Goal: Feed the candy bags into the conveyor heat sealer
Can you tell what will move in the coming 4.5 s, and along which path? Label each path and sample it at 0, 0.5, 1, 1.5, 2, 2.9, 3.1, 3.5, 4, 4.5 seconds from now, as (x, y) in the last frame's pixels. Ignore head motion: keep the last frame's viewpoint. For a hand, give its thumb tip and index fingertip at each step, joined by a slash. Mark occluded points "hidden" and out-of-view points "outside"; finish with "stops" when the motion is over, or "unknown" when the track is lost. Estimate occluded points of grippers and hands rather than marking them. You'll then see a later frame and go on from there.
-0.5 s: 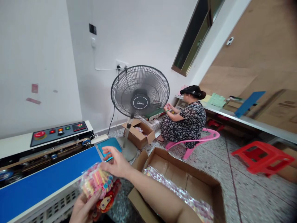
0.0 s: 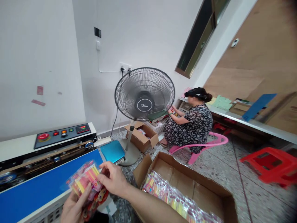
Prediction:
bunch of colorful candy bags: (89, 188) (83, 179) (69, 188) (69, 184) (67, 184) (65, 185) (63, 188) (65, 187) (68, 182) (65, 185)
colorful cartoon candy bag: hidden (93, 172) (104, 153) (73, 161) (73, 161) hidden hidden hidden hidden hidden
colorful cartoon candy bag: hidden hidden hidden hidden (101, 152) (29, 186) (29, 186) (29, 186) hidden hidden
colorful cartoon candy bag: hidden hidden hidden hidden hidden (85, 165) (100, 154) (100, 153) (56, 166) (56, 166)
left hand: (95, 184)/(92, 173) (83, 178)/(81, 172) (72, 185)/(69, 183) (74, 179)/(70, 175) (70, 179)/(68, 176) (70, 179)/(67, 175) (68, 182)/(64, 179) (69, 183)/(66, 179) (71, 179)/(68, 173) (72, 180)/(70, 174)
right hand: (100, 176)/(100, 167) (97, 167)/(99, 164) (107, 146)/(107, 144) (80, 169)/(81, 163) (101, 148)/(102, 147) (90, 156)/(90, 157) (103, 146)/(103, 148) (101, 146)/(101, 147) (79, 167)/(79, 165) (80, 168)/(83, 166)

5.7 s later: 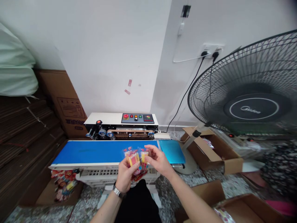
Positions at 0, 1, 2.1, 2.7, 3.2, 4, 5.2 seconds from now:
colorful cartoon candy bag: (144, 159) (158, 145) (95, 148) (95, 148) hidden hidden hidden
colorful cartoon candy bag: hidden hidden (142, 157) (144, 166) (158, 148) (129, 144) hidden
left hand: (139, 162)/(137, 155) (138, 162)/(137, 158) (139, 156)/(137, 151) (139, 159)/(137, 152) (138, 160)/(134, 157) (138, 155)/(137, 152) (134, 155)/(133, 156)
right hand: (145, 156)/(144, 148) (157, 139)/(157, 138) (143, 156)/(144, 149) (142, 155)/(140, 147) (158, 142)/(159, 141) (139, 158)/(139, 154) (161, 140)/(160, 140)

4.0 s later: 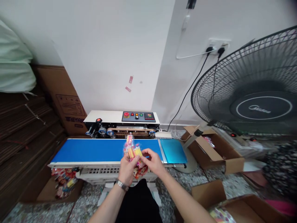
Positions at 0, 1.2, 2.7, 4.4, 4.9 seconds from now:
bunch of colorful candy bags: (136, 159) (132, 164) (141, 145) hidden hidden
colorful cartoon candy bag: hidden (160, 145) (83, 147) hidden hidden
left hand: (139, 155)/(138, 152) (135, 155)/(134, 155) (136, 174)/(136, 171) (142, 184)/(139, 179) (143, 183)/(141, 181)
right hand: (141, 157)/(140, 154) (162, 139)/(162, 139) (167, 152)/(167, 143) outside outside

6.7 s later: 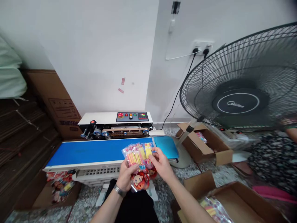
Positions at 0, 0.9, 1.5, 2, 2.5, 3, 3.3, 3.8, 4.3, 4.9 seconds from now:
bunch of colorful candy bags: (140, 165) (138, 164) (134, 165) (129, 166) (131, 166) (130, 163) (128, 160) (126, 164) (128, 164) (129, 162)
colorful cartoon candy bag: (149, 158) (145, 158) (143, 162) (156, 146) (143, 144) (114, 145) (114, 145) (114, 145) hidden hidden
colorful cartoon candy bag: hidden hidden hidden hidden hidden (141, 153) (139, 154) (155, 145) (136, 142) (136, 142)
left hand: (139, 164)/(137, 154) (137, 160)/(136, 153) (138, 164)/(134, 154) (131, 163)/(127, 154) (130, 164)/(128, 156) (132, 160)/(128, 152) (131, 160)/(127, 152) (127, 162)/(124, 154) (129, 162)/(127, 155) (131, 161)/(128, 153)
right hand: (150, 155)/(150, 151) (147, 154)/(149, 152) (146, 156)/(151, 139) (156, 140)/(157, 140) (144, 140)/(144, 136) (143, 150)/(143, 150) (143, 152)/(143, 147) (157, 137)/(156, 138) (138, 146)/(136, 145) (141, 146)/(139, 147)

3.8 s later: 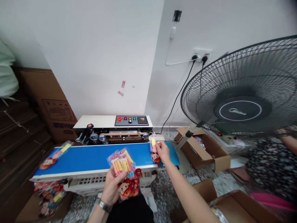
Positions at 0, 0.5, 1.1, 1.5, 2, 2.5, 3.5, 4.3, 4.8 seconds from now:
bunch of colorful candy bags: (125, 173) (127, 173) (128, 171) (126, 169) (127, 168) (125, 172) (128, 169) (121, 164) (117, 165)
colorful cartoon candy bag: (155, 151) (135, 148) (135, 148) (135, 148) hidden hidden hidden hidden hidden
colorful cartoon candy bag: hidden hidden (137, 158) (136, 161) (141, 158) (151, 152) (117, 148) (117, 148) hidden
colorful cartoon candy bag: hidden hidden hidden hidden hidden hidden hidden (133, 163) (154, 150)
left hand: (126, 171)/(123, 161) (128, 171)/(126, 162) (131, 170)/(127, 161) (129, 169)/(125, 159) (129, 168)/(125, 158) (127, 168)/(123, 160) (129, 164)/(126, 157) (128, 159)/(122, 155) (120, 161)/(114, 159)
right hand: (157, 143)/(156, 144) (138, 153)/(136, 152) (141, 153)/(139, 154) (141, 157)/(139, 157) (141, 156)/(142, 150) (151, 146)/(151, 143) (134, 161)/(134, 157) (141, 157)/(139, 157) (158, 143)/(157, 143)

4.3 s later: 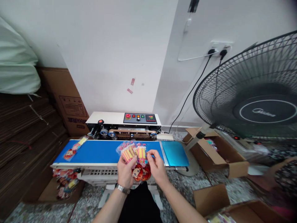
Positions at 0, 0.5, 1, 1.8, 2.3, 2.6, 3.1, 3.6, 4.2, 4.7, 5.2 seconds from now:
bunch of colorful candy bags: (130, 160) (126, 161) (132, 161) (133, 162) (139, 162) (134, 163) (137, 164) (135, 164) (138, 164) (136, 164) (135, 168)
colorful cartoon candy bag: (142, 160) (163, 149) (147, 147) (99, 146) (99, 146) hidden hidden hidden hidden hidden hidden
colorful cartoon candy bag: hidden hidden hidden (156, 147) (128, 144) (128, 144) (128, 144) hidden hidden hidden hidden
colorful cartoon candy bag: hidden hidden hidden hidden (145, 158) (161, 151) (152, 148) (122, 147) (122, 147) hidden hidden
colorful cartoon candy bag: hidden hidden hidden hidden hidden hidden hidden (158, 151) (148, 149) (119, 147) (119, 147)
colorful cartoon candy bag: hidden hidden hidden hidden hidden hidden hidden hidden hidden (146, 157) (163, 150)
left hand: (137, 156)/(131, 151) (129, 157)/(124, 155) (135, 156)/(129, 152) (138, 159)/(133, 153) (141, 159)/(137, 152) (138, 159)/(133, 154) (140, 160)/(136, 154) (140, 160)/(135, 154) (141, 160)/(137, 153) (142, 161)/(139, 153) (140, 163)/(137, 157)
right hand: (149, 154)/(148, 154) (167, 142)/(166, 142) (150, 146)/(148, 142) (160, 140)/(159, 139) (149, 151)/(146, 151) (166, 142)/(164, 144) (154, 140)/(153, 139) (161, 144)/(160, 145) (150, 146)/(149, 141) (148, 154)/(146, 151) (166, 142)/(164, 142)

